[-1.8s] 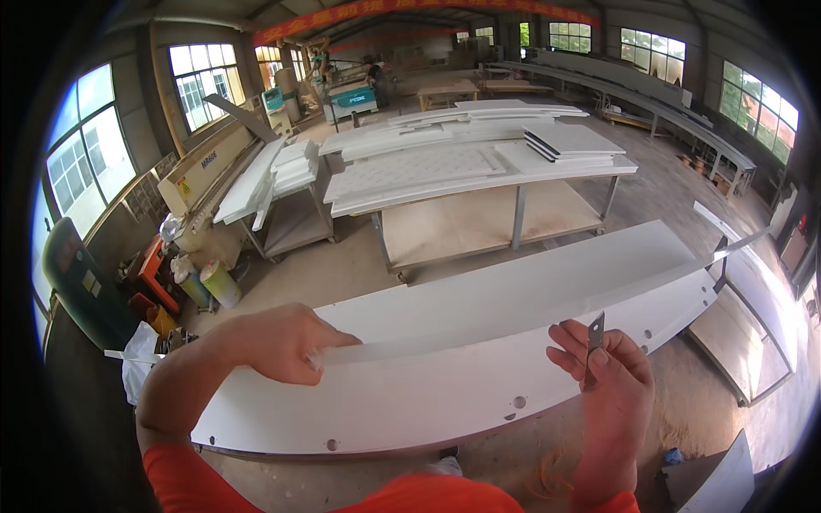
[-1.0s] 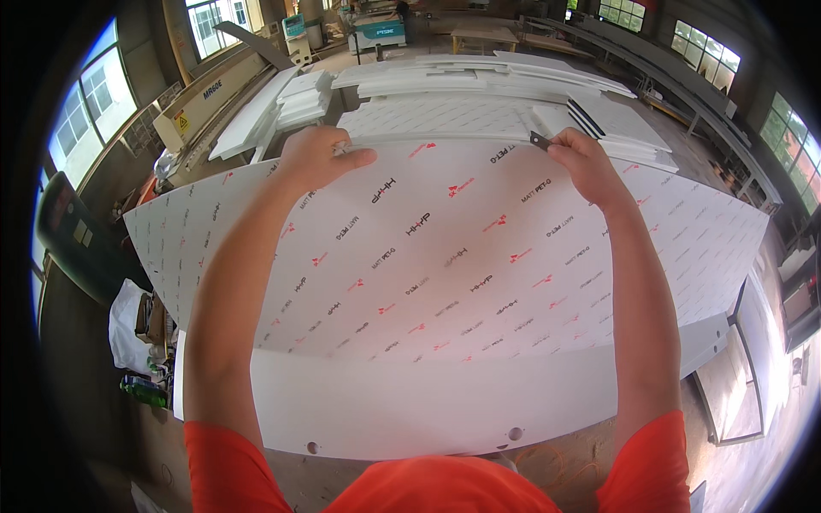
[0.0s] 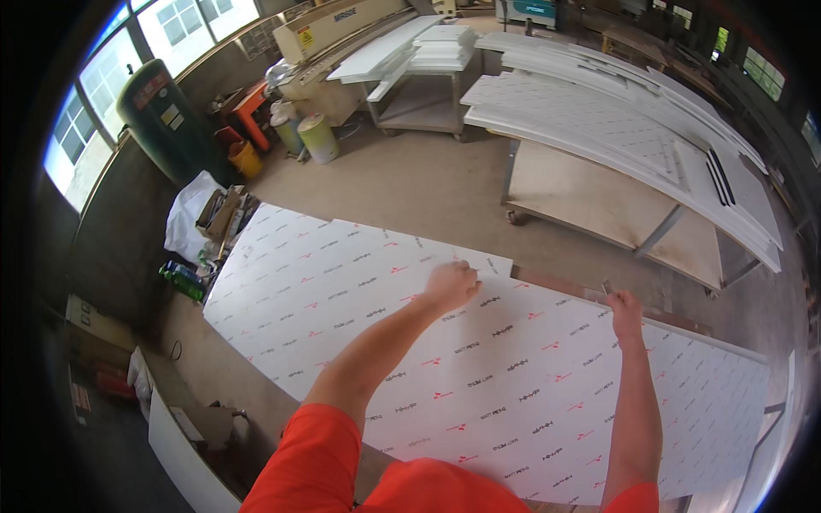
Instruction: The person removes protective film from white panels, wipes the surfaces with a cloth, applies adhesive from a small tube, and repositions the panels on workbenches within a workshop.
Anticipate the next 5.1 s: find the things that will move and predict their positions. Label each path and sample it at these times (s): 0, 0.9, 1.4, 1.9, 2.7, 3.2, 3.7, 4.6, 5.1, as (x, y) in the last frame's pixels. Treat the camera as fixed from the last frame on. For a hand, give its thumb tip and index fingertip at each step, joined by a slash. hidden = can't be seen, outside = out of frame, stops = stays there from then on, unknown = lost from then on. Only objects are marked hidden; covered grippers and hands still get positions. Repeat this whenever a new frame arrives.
large white panel with printed protective film: (481, 372) (343, 322) (322, 308) stops
small metal scraper blade: (608, 290) (379, 322) (394, 323) (308, 293) (310, 309) (310, 310) (294, 278) hidden hidden
crumpled off-white wiping cloth: hidden hidden hidden hidden (268, 218) hidden hidden (206, 310) (190, 265)
left hand: (474, 285)/(467, 284) (259, 348)/(252, 335) (227, 315)/(219, 304) (222, 321)/(217, 307) (268, 232)/(268, 217) (297, 217)/(304, 205) (288, 257)/(293, 237) (210, 314)/(203, 303) (166, 267)/(172, 268)
right hand: (612, 297)/(610, 303) (380, 327)/(381, 332) (395, 328)/(396, 331) (307, 298)/(307, 301) (308, 315)/(308, 317) (308, 315)/(308, 315) (291, 282)/(292, 285) (225, 311)/(223, 299) (189, 247)/(188, 254)

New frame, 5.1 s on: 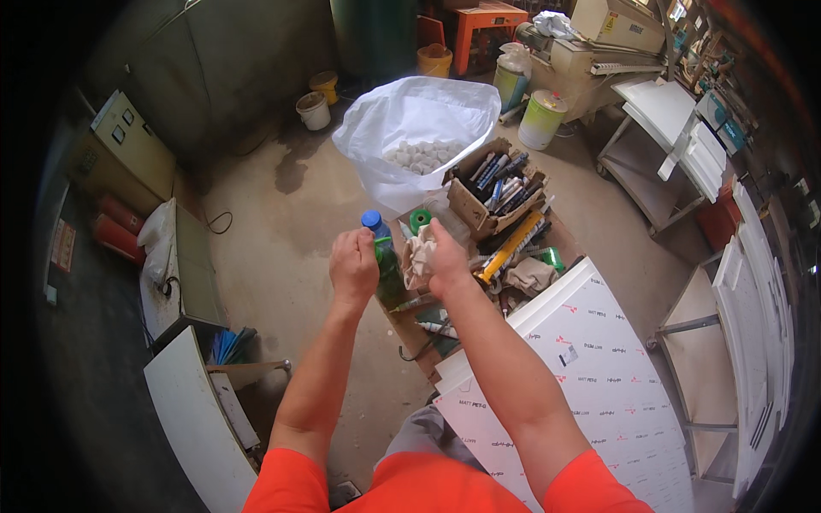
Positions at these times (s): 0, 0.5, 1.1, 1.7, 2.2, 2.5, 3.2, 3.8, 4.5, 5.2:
crumpled off-white wiping cloth: (418, 258) (398, 247) (509, 336) (588, 274) (613, 318) (631, 355) (681, 463) (689, 504) outside outside
left hand: (364, 230)/(369, 233) (363, 242)/(369, 232) (395, 356)/(389, 340) (431, 407)/(426, 409) (423, 402)/(417, 403) (536, 427)/(546, 409) (639, 405)/(649, 376) (662, 489)/(680, 471) outside/(691, 503) outside/(693, 509)
right hand: (435, 224)/(421, 230) (412, 214)/(395, 222) (506, 343)/(511, 328) (584, 286)/(591, 275) (605, 329)/(618, 317) (620, 357)/(634, 347) (673, 462)/(681, 456) (686, 501)/(691, 497) outside outside

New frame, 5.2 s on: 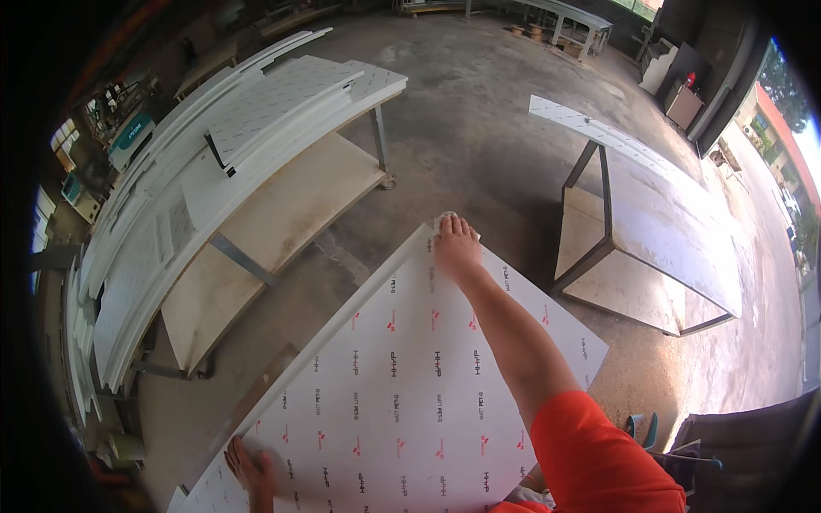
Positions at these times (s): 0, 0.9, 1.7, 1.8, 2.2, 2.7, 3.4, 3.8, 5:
crumpled off-white wiping cloth: (450, 223) (589, 332) (540, 395) (569, 356) (524, 427) outside outside outside hidden
left hand: (265, 455)/(235, 437) (253, 451)/(230, 435) (247, 446)/(225, 428) (244, 446)/(224, 430) (243, 441)/(222, 426) (295, 492)/(264, 467) outside outside unknown
right hand: (442, 237)/(452, 220) (590, 359)/(601, 339) (539, 410)/(569, 387) (563, 376)/(590, 356) (509, 455)/(545, 428) outside outside outside unknown

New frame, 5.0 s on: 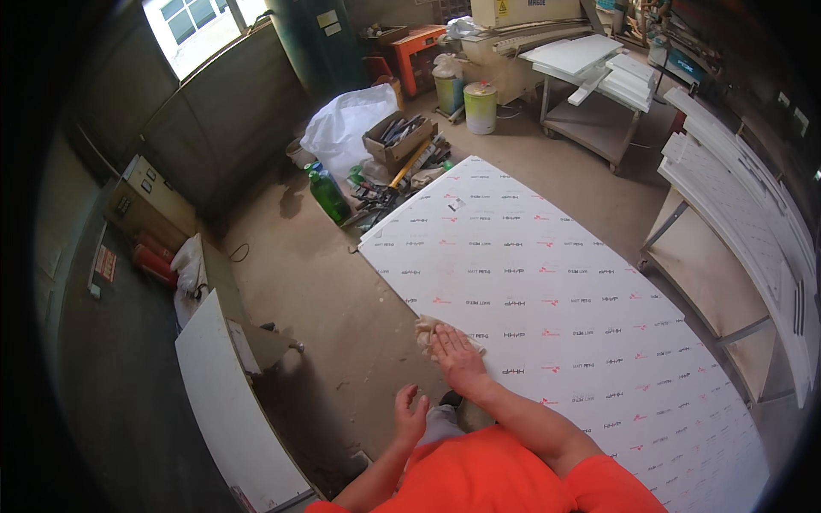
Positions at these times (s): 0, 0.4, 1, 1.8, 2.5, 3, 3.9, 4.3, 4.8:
crumpled off-white wiping cloth: (432, 335) (490, 371) outside hidden outside hidden hidden hidden hidden
left hand: (424, 398)/(414, 385) (416, 297)/(409, 274) (612, 418)/(626, 399) outside outside unknown
right hand: (443, 359)/(436, 336) (499, 391)/(500, 373) outside unknown

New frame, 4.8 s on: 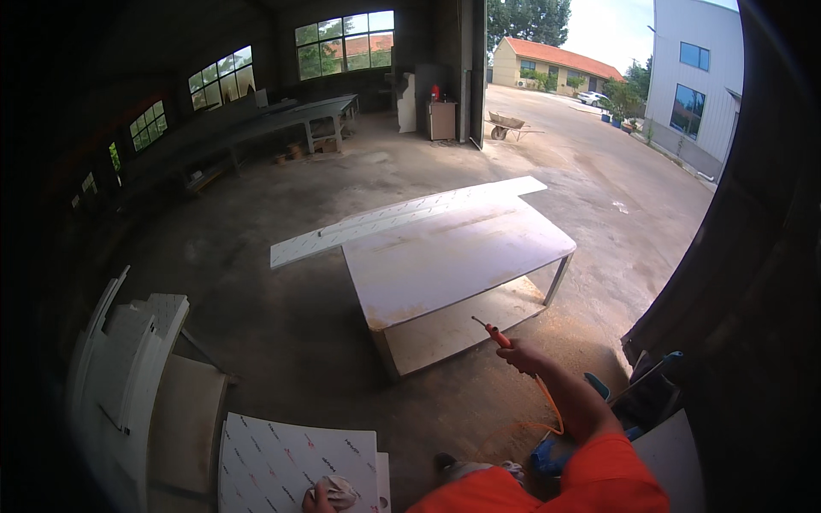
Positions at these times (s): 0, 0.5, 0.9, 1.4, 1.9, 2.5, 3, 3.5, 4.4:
large white panel with printed protective film: (282, 475) (282, 475) (282, 475) outside outside outside outside hidden outside
crumpled off-white wiping cloth: (339, 491) outside outside outside outside hidden hidden hidden hidden
left hand: (321, 483)/(332, 486) (343, 504)/(346, 509) outside outside outside unknown
right hand: (500, 353)/(507, 356) (655, 444)/(660, 446) (475, 449)/(477, 440) (368, 421)/(379, 425) (386, 405)/(393, 409) (404, 448)/(399, 448) (354, 506)/(363, 484) outside unknown

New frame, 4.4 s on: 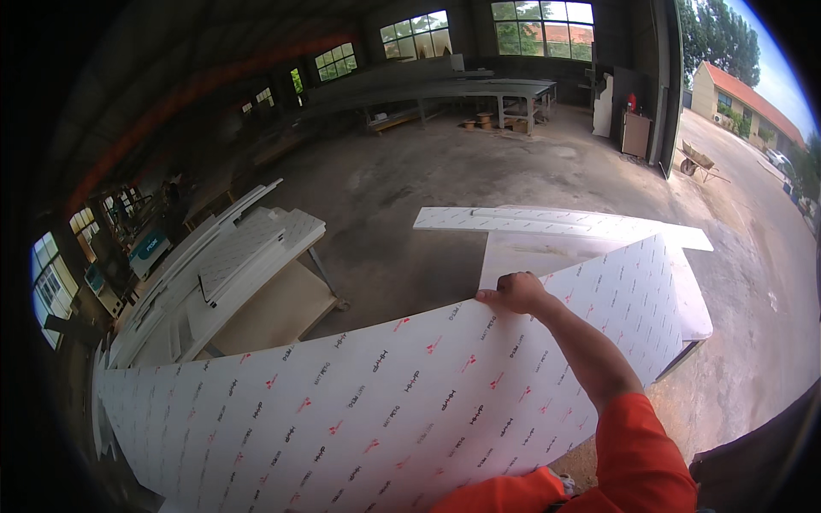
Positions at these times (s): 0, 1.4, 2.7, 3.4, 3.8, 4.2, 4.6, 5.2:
large white panel with printed protective film: (398, 410) (391, 422) (345, 392) (262, 327) stops
crumpled off-white wiping cloth: hidden (263, 457) (277, 458) (215, 449) (131, 417) (130, 372) (138, 419) (128, 391)
left hand: (289, 468)/(303, 460) (255, 434)/(266, 438) (268, 434)/(281, 446) (207, 439)/(225, 442) (158, 476)/(169, 475) (119, 455)/(119, 456) stops
right hand: (477, 291)/(500, 293) (527, 367)/(554, 381) (423, 478)/(473, 451) (206, 456)/(205, 428) (135, 424)/(132, 418) (134, 398)/(132, 379) (140, 443)/(136, 422) (129, 420)/(130, 399)

